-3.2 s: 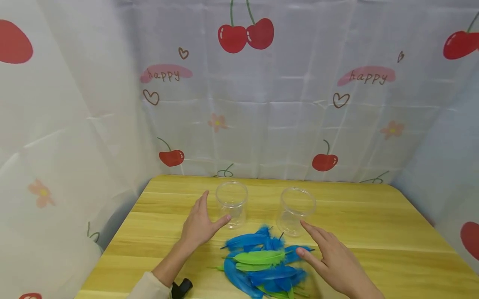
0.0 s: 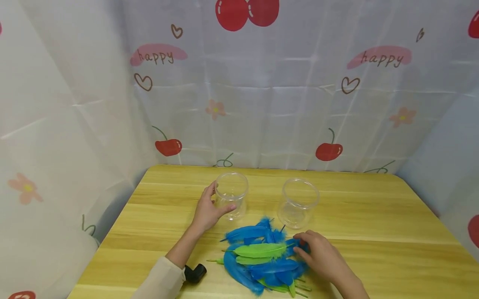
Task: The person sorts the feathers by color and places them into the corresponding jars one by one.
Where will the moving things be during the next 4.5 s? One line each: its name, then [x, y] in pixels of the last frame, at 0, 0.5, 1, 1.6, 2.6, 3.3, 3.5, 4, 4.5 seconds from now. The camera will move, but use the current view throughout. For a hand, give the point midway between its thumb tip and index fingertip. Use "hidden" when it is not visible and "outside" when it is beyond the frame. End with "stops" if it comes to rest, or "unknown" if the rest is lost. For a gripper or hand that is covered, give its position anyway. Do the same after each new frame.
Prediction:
green feather: [260, 250] [260, 250] [259, 249] [261, 235] [270, 204] [258, 187] [254, 188] [245, 191] [239, 195]
right hand: [294, 246] [295, 251] [292, 250] [298, 237] [302, 210] [287, 192] [280, 192] [266, 192] [255, 194]

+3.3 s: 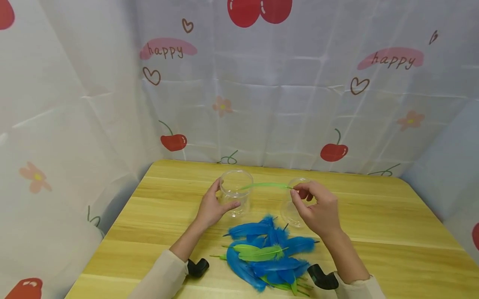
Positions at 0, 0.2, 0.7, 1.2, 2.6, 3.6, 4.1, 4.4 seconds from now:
green feather: [265, 185] [260, 186] [250, 189] [244, 193] stops
green feather: [260, 255] [260, 255] [260, 255] [260, 255] [260, 255] [261, 254] [258, 248] [260, 244]
right hand: [294, 191] [287, 191] [272, 190] [260, 192] [288, 227] [286, 252] stops

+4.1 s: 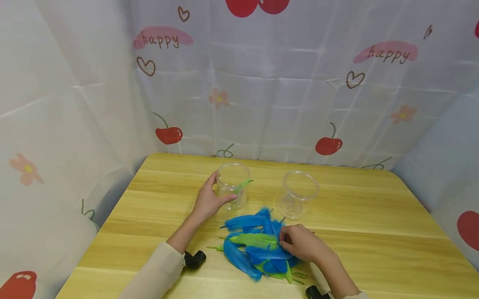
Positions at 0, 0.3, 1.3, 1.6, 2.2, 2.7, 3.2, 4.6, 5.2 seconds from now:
green feather: [255, 240] [257, 236] [259, 206] [261, 191] [257, 177] [248, 176] [245, 180] stops
right hand: [282, 245] [282, 245] [286, 221] [286, 208] [283, 189] [271, 183] [260, 182] [259, 193] [239, 219]

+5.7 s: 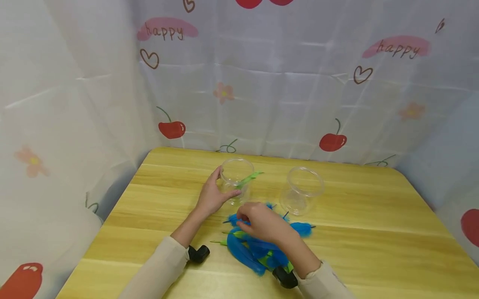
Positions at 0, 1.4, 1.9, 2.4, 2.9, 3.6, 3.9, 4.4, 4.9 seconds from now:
green feather: [241, 234] hidden hidden hidden hidden hidden hidden [253, 197] [255, 177]
right hand: [239, 224] [230, 237] [230, 235] [230, 234] [232, 227] [243, 211] [248, 203] [256, 183] [257, 166]

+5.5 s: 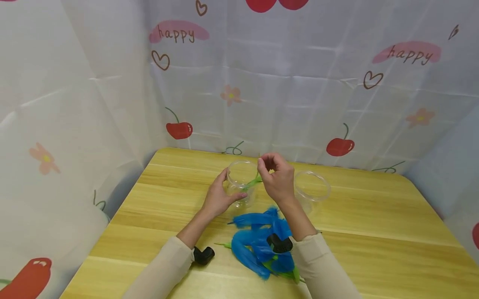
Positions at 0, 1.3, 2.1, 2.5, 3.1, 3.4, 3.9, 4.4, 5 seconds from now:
green feather: [258, 175] [251, 184] stops
green feather: [296, 274] [296, 274] [296, 274] [296, 274] [296, 274] [295, 273] [296, 272] [301, 266] [310, 251]
right hand: [262, 161] [270, 178] [295, 222] [303, 245] [299, 263] [299, 266] [299, 268] [301, 266] [315, 259]

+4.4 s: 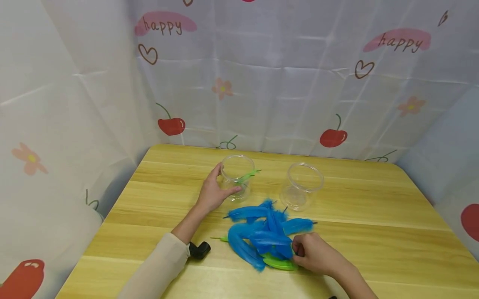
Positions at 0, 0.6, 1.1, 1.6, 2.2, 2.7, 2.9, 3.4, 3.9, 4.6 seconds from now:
green feather: [293, 257] [302, 242] [306, 224] [292, 204] [281, 185] [276, 174] [271, 170] [259, 157] [245, 152] [242, 167]
right hand: [295, 257] [309, 250] [310, 233] [295, 212] [283, 195] [276, 183] [272, 177] [259, 166] [247, 162] [245, 167]

